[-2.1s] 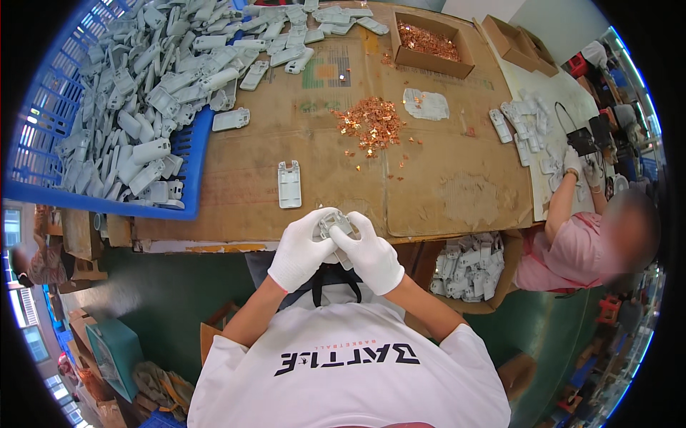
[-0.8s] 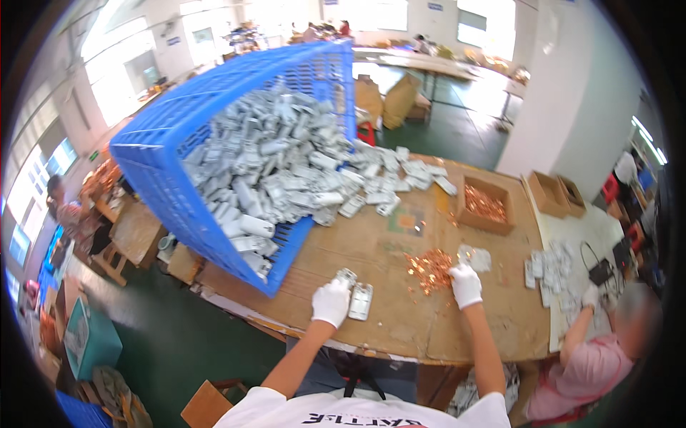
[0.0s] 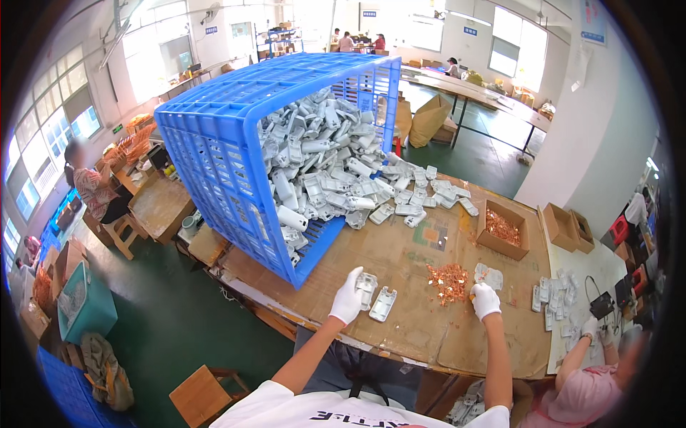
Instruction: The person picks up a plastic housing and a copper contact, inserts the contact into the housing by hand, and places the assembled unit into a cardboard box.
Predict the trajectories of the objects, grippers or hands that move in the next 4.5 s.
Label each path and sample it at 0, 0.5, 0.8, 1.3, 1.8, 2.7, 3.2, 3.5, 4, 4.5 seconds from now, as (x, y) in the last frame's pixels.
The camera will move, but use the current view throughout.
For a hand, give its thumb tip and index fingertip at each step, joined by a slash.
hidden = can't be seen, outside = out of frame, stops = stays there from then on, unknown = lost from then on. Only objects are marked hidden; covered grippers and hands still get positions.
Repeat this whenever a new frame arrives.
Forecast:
white plastic housing: (364, 290) (387, 307) (386, 341) (387, 371) (381, 388) (381, 386) (378, 391) (376, 393) (383, 378) (379, 385)
small orange-handled tool: (472, 296) (400, 319) (388, 342) (387, 371) (383, 385) (382, 387) (379, 392) (376, 392) hidden hidden
left hand: (360, 290)/(360, 271) (389, 324)/(387, 297) (385, 341)/(384, 326) (387, 374)/(385, 360) (382, 381)/(386, 373) (375, 378)/(381, 372) (374, 383)/(377, 379) (373, 385)/(373, 380) (382, 382)/(386, 366) (379, 389)/(385, 372)
right hand: (476, 295)/(474, 294) (403, 319)/(401, 312) (388, 340)/(389, 335) (383, 370)/(388, 365) (382, 385)/(384, 378) (380, 388)/(382, 379) (378, 394)/(380, 385) (378, 393)/(378, 384) (385, 386)/(379, 375) (384, 393)/(376, 382)

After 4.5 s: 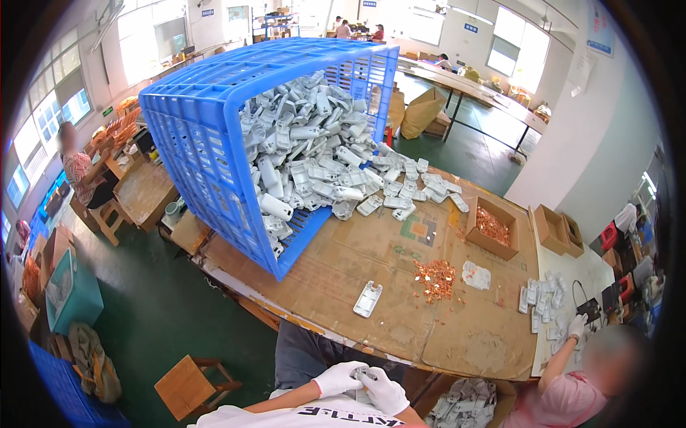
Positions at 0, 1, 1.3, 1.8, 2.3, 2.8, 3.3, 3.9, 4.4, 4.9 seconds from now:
white plastic housing: (361, 382) (403, 316) (533, 301) (525, 298) stops
white plastic housing: hidden hidden hidden hidden hidden hidden (332, 259) (335, 275) (335, 281) (357, 287)
white plastic housing: hidden hidden hidden hidden (309, 234) (304, 245) (305, 265) stops
left hand: (362, 385)/(367, 368) (398, 332)/(393, 306) (361, 272)/(360, 250) (288, 210)/(287, 204) (336, 244)/(337, 244) (332, 258)/(336, 251) (338, 267)/(333, 240) (328, 269)/(328, 249) (333, 275)/(334, 258) (353, 288)/(354, 267)
right hand: (366, 389)/(358, 378) (409, 330)/(409, 317) (520, 302)/(526, 296) (442, 290)/(439, 281) (445, 287)/(442, 286) (439, 287)/(436, 282) (434, 292)/(433, 290) (424, 310)/(425, 310) (428, 306)/(425, 303) (430, 305)/(430, 301)

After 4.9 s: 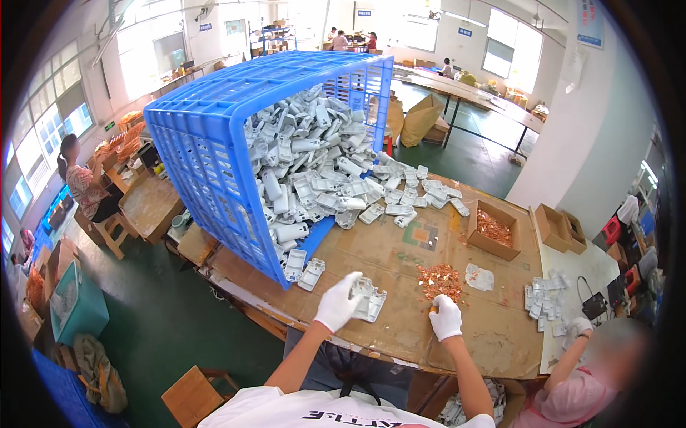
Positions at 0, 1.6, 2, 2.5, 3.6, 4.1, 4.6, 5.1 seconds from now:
white plastic housing: (361, 294) (375, 380) (366, 389) (369, 382) (363, 388) stops
small orange-handled tool: (434, 309) (380, 373) (372, 388) (367, 387) stops
left hand: (358, 295)/(358, 274) (377, 373)/(376, 364) (365, 388)/(368, 379) (364, 379)/(367, 376) (362, 397)/(372, 382) (363, 392)/(370, 377) stops
right hand: (435, 310)/(434, 306) (375, 370)/(380, 366) (368, 384)/(367, 379) (366, 386)/(371, 367) (364, 392)/(358, 387) stops

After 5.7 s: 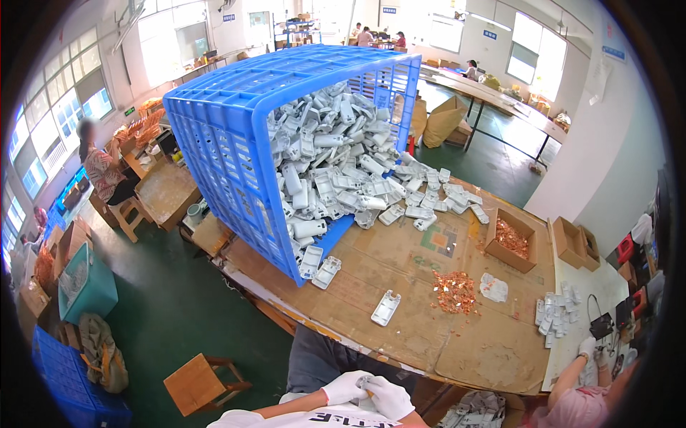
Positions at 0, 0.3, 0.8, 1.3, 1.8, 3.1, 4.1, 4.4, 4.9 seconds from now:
white plastic housing: (366, 386) (374, 365) (521, 313) (540, 313) stops
white plastic housing: (326, 272) (326, 272) (335, 272) (366, 281) (373, 278) (365, 277) (375, 276) stops
small orange-handled tool: (369, 394) (376, 386) hidden hidden hidden (480, 291) hidden hidden hidden
left hand: (365, 394)/(374, 382) (375, 366)/(376, 352) (353, 297)/(349, 272) (363, 293)/(366, 283) (369, 287)/(374, 282) (366, 282)/(364, 262) (371, 277)/(374, 263) (371, 274)/(372, 260) (373, 277)/(377, 279)
right hand: (370, 393)/(362, 386) (376, 384)/(378, 368) (513, 321)/(517, 314) (475, 294)/(472, 290) (477, 291)/(473, 289) (481, 291)/(481, 288) (491, 287)/(489, 287) (488, 276)/(488, 279) (487, 283)/(485, 275)

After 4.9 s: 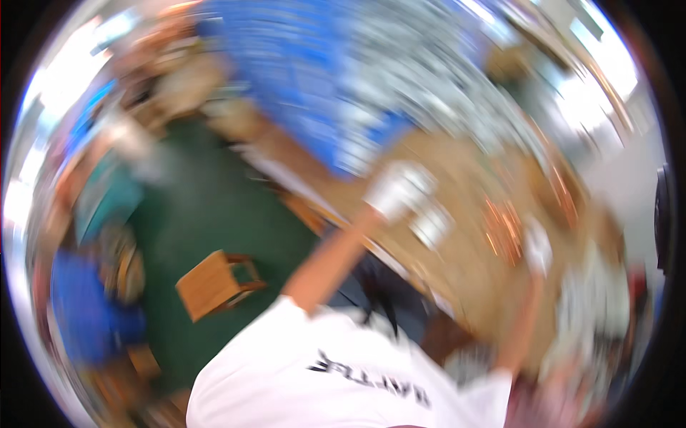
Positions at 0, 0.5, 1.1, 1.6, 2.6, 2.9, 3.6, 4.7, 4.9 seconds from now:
white plastic housing: (416, 186) (396, 188) (405, 186) (416, 181) (434, 187) (432, 184) (437, 177) (440, 182) (441, 182)
small orange-handled tool: hidden (523, 240) hidden hidden hidden hidden (447, 176) stops
left hand: (417, 189)/(421, 192) (396, 191)/(400, 174) (406, 186)/(413, 178) (415, 188)/(417, 163) (440, 189)/(437, 170) (441, 186)/(437, 167) (442, 178)/(440, 165) stops
right hand: (526, 232)/(526, 222) (524, 239)/(524, 235) (515, 234)/(516, 228) (515, 222)/(514, 218) (532, 221)/(537, 227) (522, 204)/(523, 203) (450, 179)/(448, 169) (449, 173)/(445, 165) (446, 174)/(441, 164)

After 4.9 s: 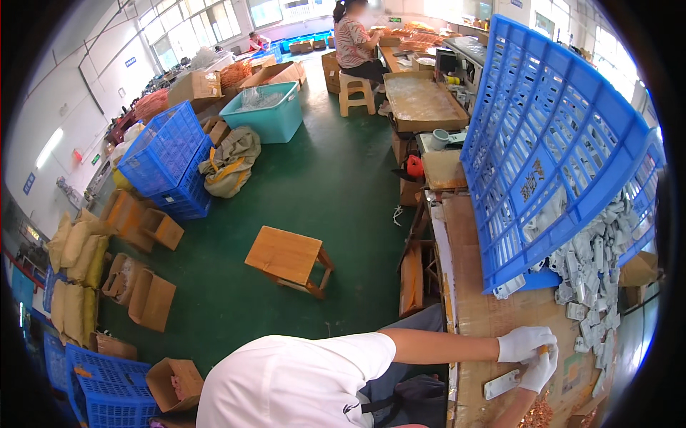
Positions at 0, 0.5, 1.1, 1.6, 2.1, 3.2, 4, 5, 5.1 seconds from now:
white plastic housing: (502, 384) (502, 384) (502, 384) (501, 392) (502, 393) (485, 386) (488, 381) stops
small orange-handled tool: (542, 350) (541, 353) (538, 349) (539, 350) (533, 348) hidden outside outside outside
white plastic housing: hidden hidden hidden hidden hidden (588, 335) (588, 335) (544, 309) (540, 306)
white plastic housing: hidden hidden hidden hidden hidden (592, 366) (592, 366) (565, 351) (560, 352)
left hand: (538, 352)/(550, 343) (534, 351)/(547, 343) (538, 340)/(542, 337) (538, 340)/(542, 336) (539, 336)/(543, 332) (539, 332)/(549, 322) (508, 379)/(523, 366) (546, 349)/(554, 338) (542, 345)/(549, 334)

